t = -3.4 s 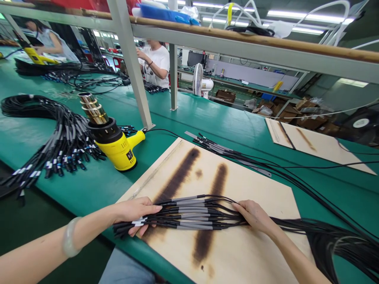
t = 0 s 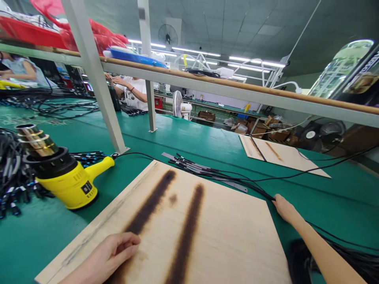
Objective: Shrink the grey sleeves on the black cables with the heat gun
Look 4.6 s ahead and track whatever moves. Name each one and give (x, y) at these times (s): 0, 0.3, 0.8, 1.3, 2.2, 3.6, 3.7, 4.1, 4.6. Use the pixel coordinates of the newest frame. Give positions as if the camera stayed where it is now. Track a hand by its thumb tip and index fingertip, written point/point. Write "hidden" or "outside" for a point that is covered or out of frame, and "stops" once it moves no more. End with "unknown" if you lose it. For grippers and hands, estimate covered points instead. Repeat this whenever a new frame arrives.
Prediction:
small bunch of black cables with grey sleeves: (198, 169) (198, 168) (196, 172) (197, 178) (181, 232) (165, 242) (167, 239) (174, 225) (177, 227)
left hand: (141, 248)/(140, 248) (140, 249)/(139, 251) (139, 249)/(139, 255) (134, 258)/(136, 260) (174, 242)/(187, 207) (104, 241)/(117, 216) (114, 242)/(127, 215) (140, 217)/(145, 216) (151, 225)/(154, 227)
right hand: (272, 200)/(272, 203) (268, 201)/(270, 205) (255, 207)/(262, 209) (221, 190)/(221, 196) unknown

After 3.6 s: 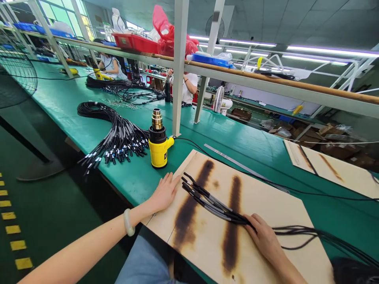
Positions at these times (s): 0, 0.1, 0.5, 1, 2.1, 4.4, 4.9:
small bunch of black cables with grey sleeves: (214, 205) (216, 204) (221, 197) (224, 198) (221, 194) stops
black cable with grey sleeve: hidden hidden hidden hidden (218, 205) (197, 234) (199, 233)
left hand: (175, 189)/(181, 177) (181, 192)/(188, 179) (197, 183)/(198, 183) (206, 190)/(207, 192) (204, 190)/(202, 191) (159, 208)/(164, 215) (158, 206)/(160, 208)
right hand: (247, 223)/(242, 217) (248, 218)/(243, 212) (253, 213)/(257, 203) (248, 218)/(249, 220) (224, 213)/(224, 212) unknown

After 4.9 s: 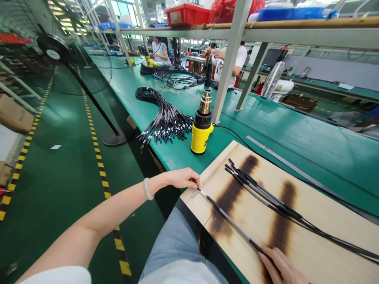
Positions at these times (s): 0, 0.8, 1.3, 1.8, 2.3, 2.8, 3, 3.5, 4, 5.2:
black cable with grey sleeve: (236, 226) (239, 219) (246, 225) stops
left hand: (197, 188)/(198, 190) (202, 181)/(204, 184) (212, 186)/(204, 182) (211, 185)/(204, 181) (220, 176)/(223, 176) (236, 176)/(245, 173) (237, 179)/(250, 173) (238, 172)/(240, 174) (213, 177)/(217, 181) (204, 176)/(212, 181)

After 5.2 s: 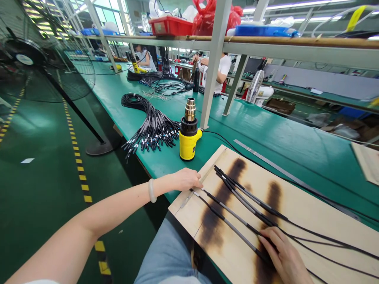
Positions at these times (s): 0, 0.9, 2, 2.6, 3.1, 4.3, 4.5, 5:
left hand: (194, 184)/(202, 189) (216, 176)/(221, 178) (226, 175)/(228, 179) (208, 179)/(210, 182) (202, 177)/(207, 181) (201, 180)/(201, 184) (200, 176)/(208, 178) (217, 177)/(222, 181)
right hand: (264, 239)/(260, 236) (286, 232)/(283, 224) (279, 227)/(275, 223) (271, 233)/(268, 229) (264, 230)/(261, 227) (271, 232)/(268, 233) (274, 230)/(270, 226) (276, 226)/(274, 225)

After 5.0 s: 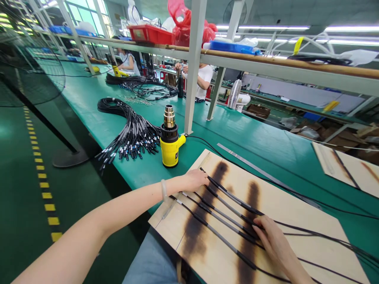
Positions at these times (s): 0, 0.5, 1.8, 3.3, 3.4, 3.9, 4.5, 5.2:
black cable with grey sleeve: (229, 207) (228, 209) (243, 206) (238, 210) (242, 212) (234, 213) (232, 212) (231, 212)
left hand: (201, 183)/(206, 187) (194, 186)/(204, 190) (211, 197)/(216, 198) (206, 192)/(207, 196) (204, 188)/(205, 193) (194, 182)/(195, 185) (188, 181)/(193, 182) (186, 179)/(189, 181)
right hand: (256, 226)/(254, 225) (256, 227)/(254, 226) (284, 232)/(282, 228) (270, 235)/(267, 232) (273, 237)/(271, 233) (261, 232)/(260, 231) (257, 231)/(256, 229) (256, 228)/(253, 226)

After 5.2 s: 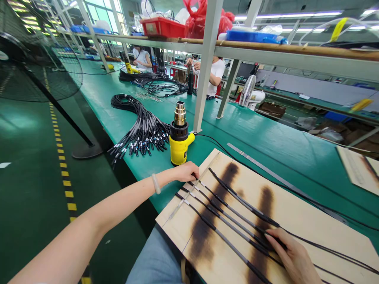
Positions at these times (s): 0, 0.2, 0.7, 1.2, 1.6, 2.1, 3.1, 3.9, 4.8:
left hand: (194, 179)/(197, 181) (194, 177)/(199, 180) (195, 173)/(203, 175) (213, 173)/(214, 175) (214, 179)/(217, 182) unknown
right hand: (269, 238)/(265, 234) (266, 235)/(263, 233) (273, 229)/(271, 225) (268, 222)/(267, 216) (265, 221)/(261, 218) (268, 225)/(265, 223) (258, 218)/(255, 217) (266, 224)/(262, 223) (266, 212)/(265, 213)

